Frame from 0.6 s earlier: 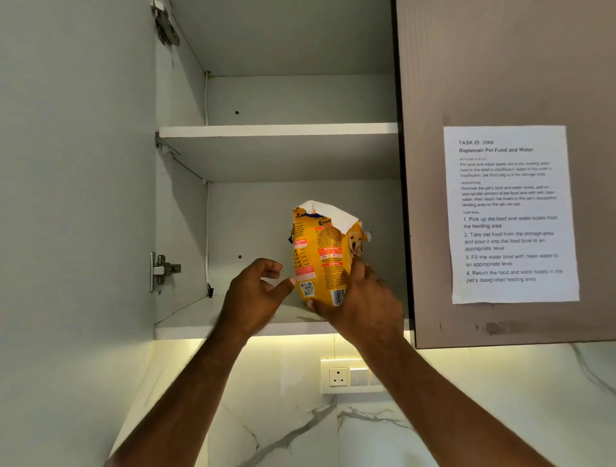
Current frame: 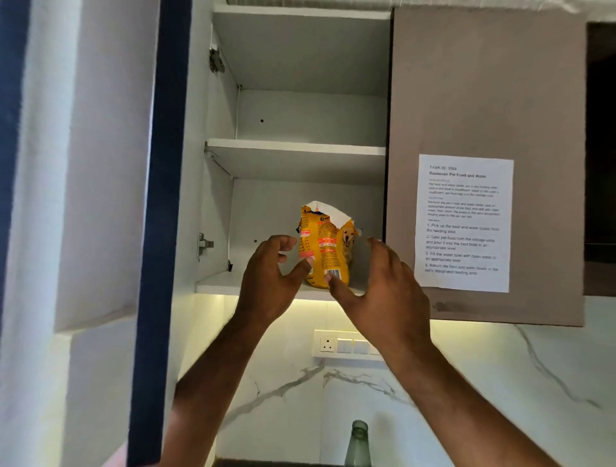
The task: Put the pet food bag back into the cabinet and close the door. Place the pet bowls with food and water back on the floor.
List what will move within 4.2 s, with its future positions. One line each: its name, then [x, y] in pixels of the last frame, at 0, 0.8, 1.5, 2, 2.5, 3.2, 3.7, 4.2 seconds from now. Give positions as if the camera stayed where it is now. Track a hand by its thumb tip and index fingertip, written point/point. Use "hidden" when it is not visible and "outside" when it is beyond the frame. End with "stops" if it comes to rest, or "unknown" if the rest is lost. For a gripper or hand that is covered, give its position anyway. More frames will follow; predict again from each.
cabinet door labeled WS 19: [178, 193] [175, 137] [207, 145] [278, 164] [285, 178] [285, 189] [285, 189] hidden
left hand: [310, 258]/[292, 240] [91, 198]/[95, 168] [261, 287]/[255, 237] [318, 297]/[313, 260] [330, 289]/[323, 257] [322, 315]/[313, 285] [296, 425]/[282, 391] outside
right hand: [327, 276]/[369, 239] [250, 253]/[318, 198] [302, 290]/[328, 231] [371, 285]/[377, 254] [371, 274]/[373, 252] [347, 302]/[363, 278] [329, 419]/[346, 384] outside

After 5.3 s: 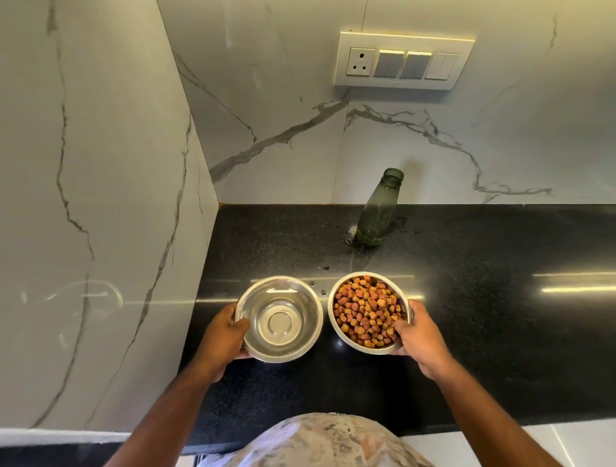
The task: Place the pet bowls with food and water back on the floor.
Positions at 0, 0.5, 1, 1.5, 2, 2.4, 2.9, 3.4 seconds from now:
steel water bowl: [279, 319] [282, 326] [284, 371] outside outside outside outside outside
steel bowl of kibble: [369, 313] [373, 317] [381, 336] [324, 420] outside outside outside outside
left hand: [250, 321]/[254, 305] [258, 336]/[258, 322] [262, 403]/[252, 388] outside outside outside outside outside
right hand: [398, 322]/[398, 301] [397, 323]/[398, 304] [403, 334]/[395, 314] [351, 387]/[334, 368] outside outside outside outside

